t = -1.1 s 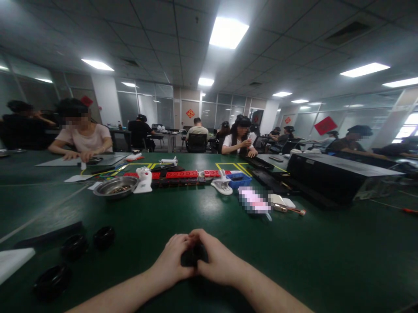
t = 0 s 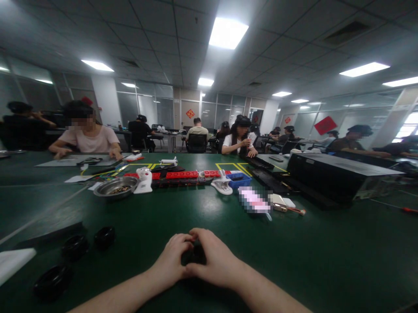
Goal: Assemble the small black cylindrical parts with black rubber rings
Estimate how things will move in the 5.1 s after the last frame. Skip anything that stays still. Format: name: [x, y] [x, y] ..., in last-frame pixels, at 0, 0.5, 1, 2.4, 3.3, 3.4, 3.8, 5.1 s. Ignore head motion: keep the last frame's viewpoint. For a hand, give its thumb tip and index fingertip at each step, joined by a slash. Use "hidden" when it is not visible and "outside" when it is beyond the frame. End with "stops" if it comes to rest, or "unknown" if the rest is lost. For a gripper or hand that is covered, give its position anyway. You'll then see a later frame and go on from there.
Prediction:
black rubber ring: [192, 256] [192, 257] [193, 256] [113, 279] [90, 278] [91, 276] [85, 284] hidden
small black cylindrical part: [197, 250] [197, 251] [198, 250] [207, 233] [208, 230] [208, 230] [197, 244] hidden
left hand: [198, 271]/[196, 254] [198, 272]/[196, 254] [196, 271]/[197, 254] [108, 291]/[117, 270] [83, 285]/[102, 264] [92, 281]/[110, 254] [178, 244]/[179, 232] unknown
right hand: [190, 273]/[188, 237] [189, 273]/[190, 239] [193, 268]/[190, 244] [203, 239]/[203, 221] [204, 235]/[203, 220] [204, 235]/[204, 219] [197, 258]/[192, 232] [197, 252]/[192, 239]

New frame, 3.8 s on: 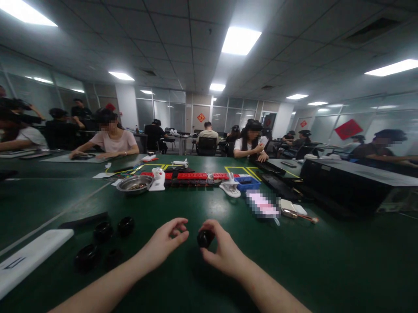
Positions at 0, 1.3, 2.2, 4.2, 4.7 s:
black rubber ring: [126, 226] [126, 226] [126, 226] [125, 226] [149, 216]
black rubber ring: [103, 231] [103, 231] [103, 231] [105, 228] [139, 217]
black rubber ring: [87, 257] hidden hidden [100, 245] [137, 229]
black rubber ring: [114, 258] hidden [113, 254] [114, 247] [145, 232]
small black cylindrical part: [205, 238] hidden [114, 248] hidden hidden
right hand: [205, 251]/[201, 227] [205, 245]/[200, 233] [205, 244]/[200, 237] [127, 225]/[139, 216] [156, 211]/[156, 208]

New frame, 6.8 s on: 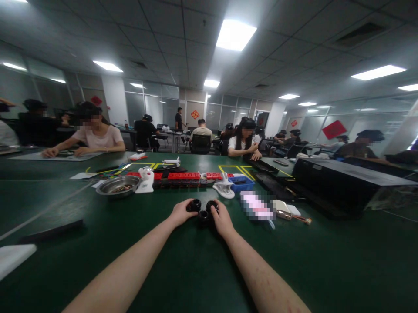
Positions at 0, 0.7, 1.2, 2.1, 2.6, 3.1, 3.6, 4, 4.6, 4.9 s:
black rubber ring: [194, 206] [183, 269] [195, 281] [193, 271] [192, 270] [191, 273] [191, 272] [191, 272] [194, 271] [171, 278]
small black cylindrical part: [195, 203] [185, 265] [196, 277] [196, 266] [196, 265] [194, 267] [194, 267] [195, 267] [209, 237] [206, 242]
left hand: [196, 206]/[196, 202] [182, 287]/[184, 258] [200, 304]/[207, 275] [196, 291]/[198, 262] [196, 289]/[198, 262] [194, 289]/[200, 258] [195, 291]/[199, 260] [192, 288]/[200, 258] [195, 292]/[198, 263] [172, 305]/[178, 274]
right hand: [213, 206]/[213, 199] [204, 216]/[202, 208] [186, 303]/[191, 267] [192, 286]/[190, 249] [193, 288]/[190, 250] [193, 288]/[186, 259] [195, 289]/[186, 258] [196, 285]/[187, 259] [205, 244]/[211, 221] [204, 252]/[206, 233]

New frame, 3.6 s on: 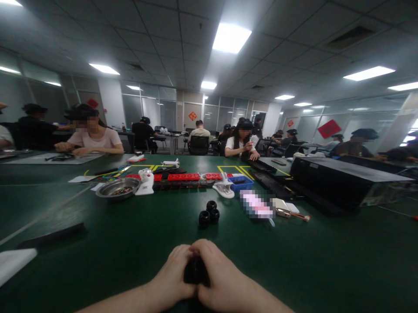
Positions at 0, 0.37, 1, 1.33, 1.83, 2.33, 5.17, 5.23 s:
black rubber ring: [195, 271] [195, 271] [198, 272] [175, 281] [90, 282] [76, 281] [81, 264] [82, 264]
small black cylindrical part: [197, 266] [198, 266] [212, 237] [210, 244] [211, 244] [210, 244] [83, 260] [84, 260]
left hand: [199, 289]/[202, 259] [196, 287]/[203, 257] [199, 291]/[201, 262] [176, 304]/[182, 273] [77, 295]/[99, 266] [79, 284]/[89, 254] [80, 271]/[92, 250] [81, 271]/[93, 249]
right hand: [199, 287]/[190, 257] [200, 283]/[191, 258] [207, 243]/[212, 220] [207, 251]/[209, 232] [207, 252]/[207, 233] [205, 249]/[208, 230] [200, 257]/[195, 245] [200, 258]/[194, 246]

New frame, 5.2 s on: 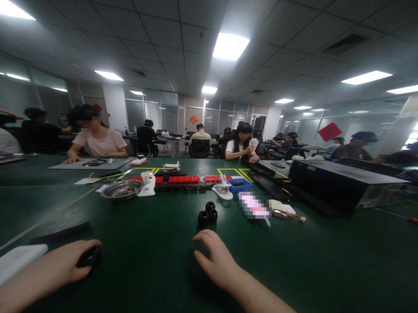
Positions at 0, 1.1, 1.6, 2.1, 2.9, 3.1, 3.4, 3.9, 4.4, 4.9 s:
black rubber ring: [210, 207] [210, 207] [210, 207] [222, 209] [192, 272] [194, 269] [192, 273] stops
black rubber ring: [89, 258] [86, 257] [76, 262] [74, 261] stops
small black cylindrical part: [91, 255] [87, 253] [76, 258] [74, 258] stops
small black cylindrical part: hidden hidden [210, 206] [223, 207] [194, 273] [197, 270] [195, 273] stops
left hand: [88, 265]/[98, 246] [89, 261]/[95, 244] [81, 266]/[87, 246] [129, 261]/[139, 224] [200, 290]/[197, 274] [198, 293]/[196, 275] [194, 296]/[197, 271] [196, 299]/[200, 265] stops
right hand: [198, 252]/[192, 241] [198, 250]/[194, 243] [211, 200]/[213, 199] [219, 201]/[219, 201] [194, 292]/[189, 269] [193, 291]/[187, 255] [195, 291]/[186, 263] [196, 292]/[185, 261] [188, 303]/[185, 256] [188, 301]/[184, 254]

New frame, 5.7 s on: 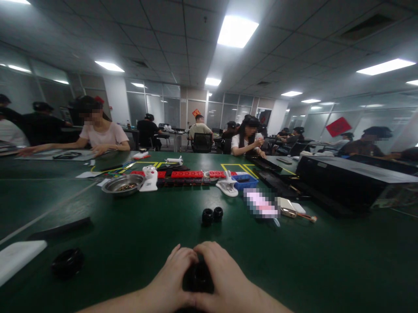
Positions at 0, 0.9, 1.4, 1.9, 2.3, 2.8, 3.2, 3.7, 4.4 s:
black rubber ring: [197, 280] [197, 279] [121, 259] [109, 260] [99, 260] [99, 260] [99, 260] [97, 256] [95, 258]
small black cylindrical part: [201, 274] [212, 246] [211, 243] [209, 255] [191, 312] [140, 236] [88, 246] [97, 249] [95, 253]
left hand: [203, 304]/[202, 267] [200, 301]/[201, 270] [122, 270]/[129, 245] unknown
right hand: [194, 302]/[192, 260] [207, 257]/[211, 229] [209, 253]/[213, 232] [205, 267]/[208, 240] outside/[177, 296] outside/[199, 252] [203, 275]/[201, 241] [203, 268]/[199, 245] [205, 232]/[199, 220]

